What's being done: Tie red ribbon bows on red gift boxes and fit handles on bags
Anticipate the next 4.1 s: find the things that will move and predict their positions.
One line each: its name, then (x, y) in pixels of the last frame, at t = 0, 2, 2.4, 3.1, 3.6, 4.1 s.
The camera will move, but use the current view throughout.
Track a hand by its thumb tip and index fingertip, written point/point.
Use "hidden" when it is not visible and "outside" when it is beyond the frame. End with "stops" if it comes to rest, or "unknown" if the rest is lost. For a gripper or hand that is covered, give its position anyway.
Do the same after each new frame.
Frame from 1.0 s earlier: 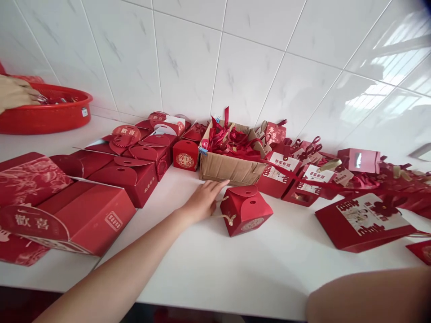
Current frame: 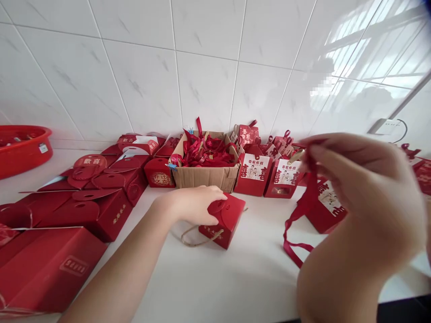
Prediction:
small red gift box with rope handle: (223, 220) hidden (207, 223) (215, 224) stops
red satin ribbon: (301, 206) (250, 222) (258, 213) (239, 226) (235, 201) (239, 203)
right hand: (296, 156)/(287, 153) (237, 204)/(231, 197) (247, 201)/(236, 197) (222, 192)/(213, 193) (278, 135)/(276, 141) (361, 136)/(312, 158)

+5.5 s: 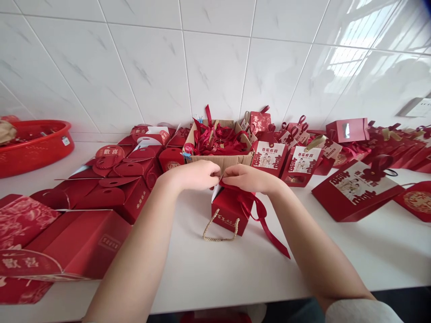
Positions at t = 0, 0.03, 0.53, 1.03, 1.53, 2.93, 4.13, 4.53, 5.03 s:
small red gift box with rope handle: (232, 209) (232, 209) (225, 205) (225, 205) (225, 205) (218, 207) (224, 221) stops
red satin ribbon: (256, 202) (256, 202) (229, 184) (217, 183) (219, 186) (218, 182) (224, 197) stops
left hand: (216, 183)/(210, 184) (216, 183)/(209, 183) (168, 109)/(174, 113) (151, 100)/(151, 120) (167, 100)/(171, 117) (196, 106)/(196, 101) (219, 113)/(222, 74) (218, 117)/(230, 100) (212, 116)/(220, 88)
right hand: (224, 182)/(231, 186) (224, 182)/(232, 185) (262, 206)/(259, 200) (265, 189)/(262, 187) (281, 176)/(276, 176) (270, 126)/(273, 122) (281, 131)/(291, 102) (290, 128)/(299, 96) (292, 129)/(301, 96)

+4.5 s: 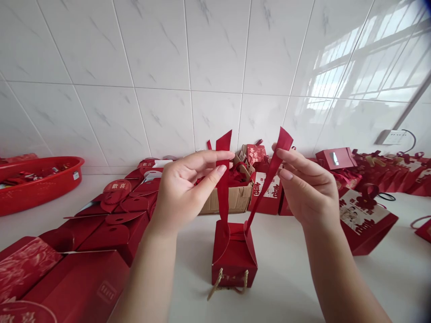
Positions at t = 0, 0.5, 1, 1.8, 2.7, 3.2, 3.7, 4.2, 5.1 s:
red satin ribbon: (235, 233) (235, 236) (237, 237) (237, 230) (250, 216) (251, 214) (254, 215) (253, 218) (256, 214)
left hand: (226, 167)/(234, 156) (221, 167)/(226, 149) (222, 168)/(229, 150) (233, 168)/(236, 157) (254, 178)/(258, 171) (253, 179)/(256, 173) (253, 183)/(258, 177) (242, 170)/(248, 163) (261, 176)/(257, 168)
right hand: (281, 172)/(283, 153) (283, 173)/(284, 152) (281, 172)/(283, 152) (273, 171)/(271, 163) (260, 182)/(253, 181) (258, 181)/(251, 183) (259, 185)/(255, 193) (280, 169)/(271, 165) (263, 177)/(265, 159)

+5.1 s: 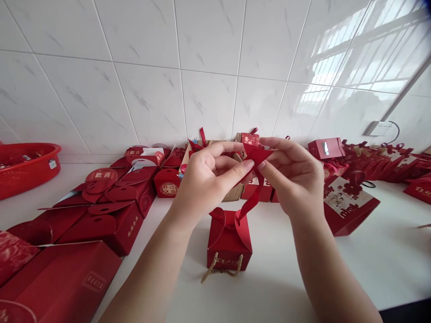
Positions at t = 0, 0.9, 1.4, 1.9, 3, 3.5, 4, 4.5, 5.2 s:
small red gift box with rope handle: (229, 241) (229, 241) (229, 241) (229, 241) (224, 249) (225, 246) stops
red satin ribbon: (249, 201) (249, 199) (234, 183) (232, 172) (224, 222) (225, 224) (224, 222) (226, 227) (226, 226)
left hand: (256, 161)/(251, 153) (247, 173)/(243, 165) (232, 175)/(227, 186) unknown
right hand: (259, 162)/(260, 142) (255, 159)/(247, 171) (242, 183)/(231, 185) (244, 175)/(231, 171) (304, 227)/(299, 229) (239, 203)/(246, 213) (236, 213)/(250, 228) (233, 219)/(249, 230) (236, 216)/(250, 233)

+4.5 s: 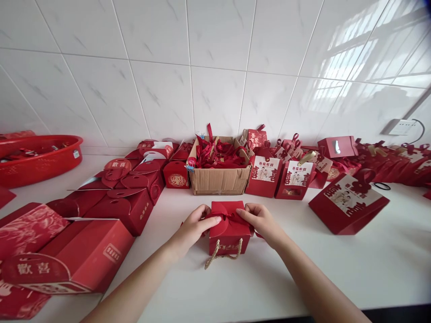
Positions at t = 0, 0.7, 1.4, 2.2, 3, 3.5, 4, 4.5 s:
small red gift box with rope handle: (228, 230) (228, 231) (228, 233) (228, 232) (235, 235) (239, 242) stops
red satin ribbon: (228, 215) (229, 215) (228, 218) (230, 218) (242, 215) (241, 214) (244, 218) (234, 214)
left hand: (222, 216)/(218, 218) (223, 216)/(217, 225) (224, 219)/(224, 220) (219, 212)/(196, 220) (224, 215)/(208, 219) (248, 203)/(241, 204) (252, 204)/(246, 205) (226, 216)/(215, 221)
right hand: (235, 209)/(251, 220) (239, 206)/(252, 223) (239, 206)/(253, 224) (244, 203)/(265, 215) (253, 218)/(245, 209) (247, 218)/(245, 211) (241, 215)/(238, 213) (240, 217)/(239, 219)

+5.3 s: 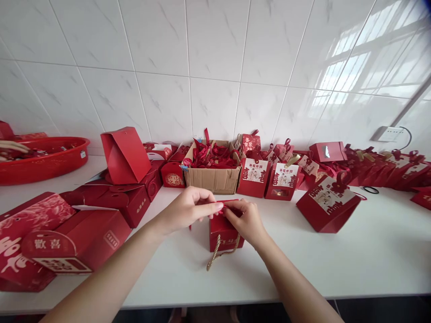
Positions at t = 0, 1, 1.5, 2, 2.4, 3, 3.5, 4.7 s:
small red gift box with rope handle: (226, 230) (219, 232) (219, 231) (216, 229) (216, 229) (212, 233) (210, 233) (211, 243)
red satin ribbon: (222, 210) (221, 204) (221, 206) (219, 207) (218, 208) (215, 210) (217, 208) (220, 235)
left hand: (225, 205)/(216, 216) (222, 210)/(221, 203) (221, 209)/(221, 210) (217, 208)/(219, 210) (215, 211)/(219, 213) (215, 206)/(216, 197) (215, 211)/(216, 211) (214, 219)/(218, 223)
right hand: (224, 209)/(219, 211) (223, 206)/(227, 205) (223, 207)/(225, 209) (219, 214)/(221, 207) (221, 212)/(218, 213) (219, 208)/(217, 222) (219, 209)/(212, 217) (228, 224)/(215, 230)

